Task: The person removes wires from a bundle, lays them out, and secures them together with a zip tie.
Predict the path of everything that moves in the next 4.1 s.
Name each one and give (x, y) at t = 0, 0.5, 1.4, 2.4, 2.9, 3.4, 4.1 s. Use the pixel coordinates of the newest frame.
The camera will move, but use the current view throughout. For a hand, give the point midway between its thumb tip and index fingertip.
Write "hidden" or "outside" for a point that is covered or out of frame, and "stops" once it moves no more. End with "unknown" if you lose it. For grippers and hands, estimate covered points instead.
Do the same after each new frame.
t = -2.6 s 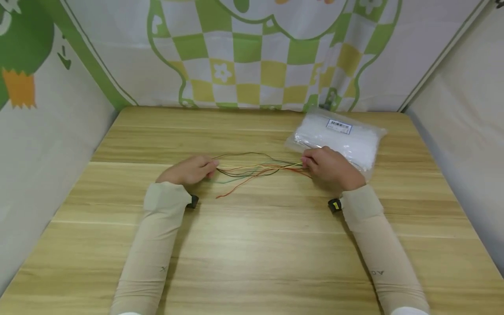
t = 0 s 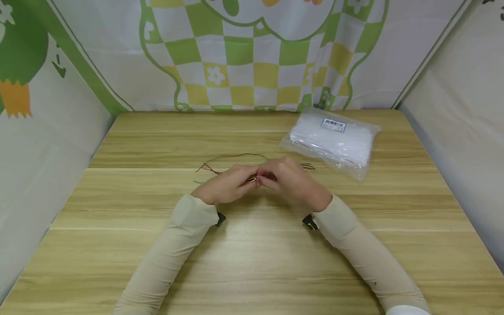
yellow wire: (257, 179) (262, 168) (262, 165) (259, 155) (259, 153) (258, 159) (256, 158)
left hand: (256, 182) (245, 178) (238, 175) (220, 163) (214, 157) (202, 163) (200, 162)
right hand: (251, 178) (263, 172) (273, 165) (288, 157) (294, 152) stops

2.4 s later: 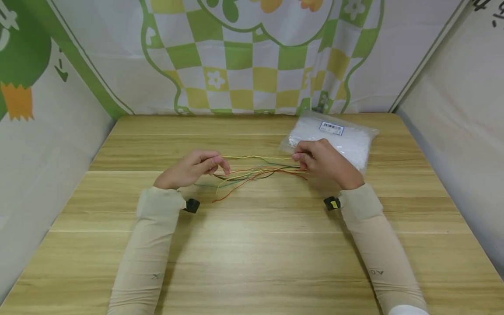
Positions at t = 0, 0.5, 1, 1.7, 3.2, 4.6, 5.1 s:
yellow wire: (258, 157) (258, 155) (257, 161) (255, 160) (254, 170) hidden hidden
left hand: (220, 165) (214, 160) (202, 165) (199, 165) (206, 174) (246, 179) (256, 189)
right hand: (287, 159) (293, 154) (293, 158) (292, 157) (288, 167) (263, 177) (254, 188)

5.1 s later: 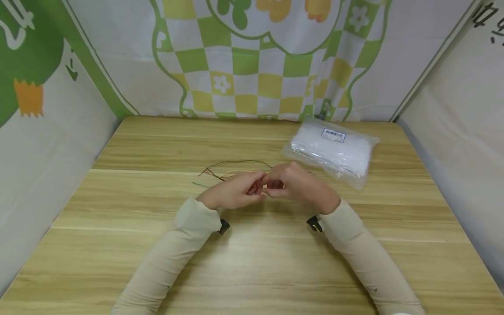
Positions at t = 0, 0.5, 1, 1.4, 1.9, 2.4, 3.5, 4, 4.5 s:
red wire: hidden hidden (267, 179) (264, 179) (263, 164) (262, 166) (259, 161) (258, 163) (258, 167)
left hand: (259, 192) (261, 191) (253, 182) (255, 184) (236, 170) (227, 171) (210, 166) (207, 165) (210, 170)
right hand: (257, 190) (257, 189) (271, 178) (259, 185) (277, 169) (284, 165) (294, 163) stops

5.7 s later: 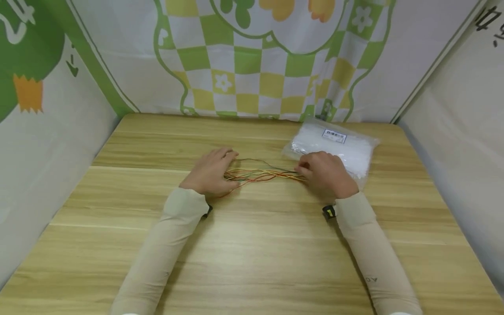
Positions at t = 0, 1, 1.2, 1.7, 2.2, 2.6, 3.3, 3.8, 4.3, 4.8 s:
white zip tie: hidden hidden hidden hidden hidden hidden (295, 168) (298, 209) (292, 218) (286, 225)
left hand: (232, 168) (234, 180) stops
right hand: (289, 170) (309, 152) (304, 152) (300, 151) (302, 151) (288, 145) (267, 147) (264, 174) (266, 201) (262, 194)

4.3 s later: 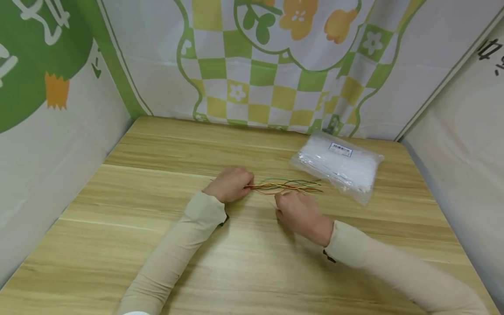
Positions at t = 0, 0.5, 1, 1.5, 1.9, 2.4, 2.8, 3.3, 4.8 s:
white zip tie: (300, 225) (293, 232) (278, 222) (273, 223) (273, 214) (268, 190) (268, 185) (267, 187) (266, 176)
left hand: (243, 188) (242, 187) (242, 188) (241, 189) (243, 190) (243, 176) (252, 165) (255, 165) (259, 170)
right hand: (274, 207) (271, 201) (271, 216) (276, 233) (274, 221) (273, 217) (272, 216) (272, 216) (264, 170)

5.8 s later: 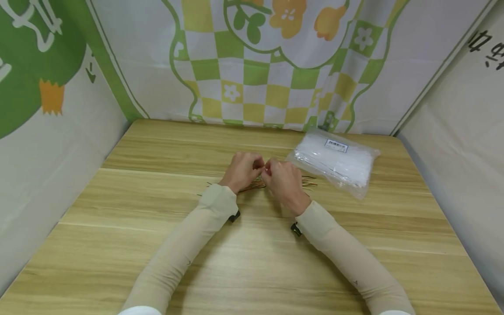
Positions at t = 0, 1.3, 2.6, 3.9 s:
white zip tie: (263, 175) (269, 177) (271, 160) (261, 167)
left hand: (257, 168) (260, 179) (260, 184) (244, 180)
right hand: (259, 170) (263, 153) (267, 130) (267, 179)

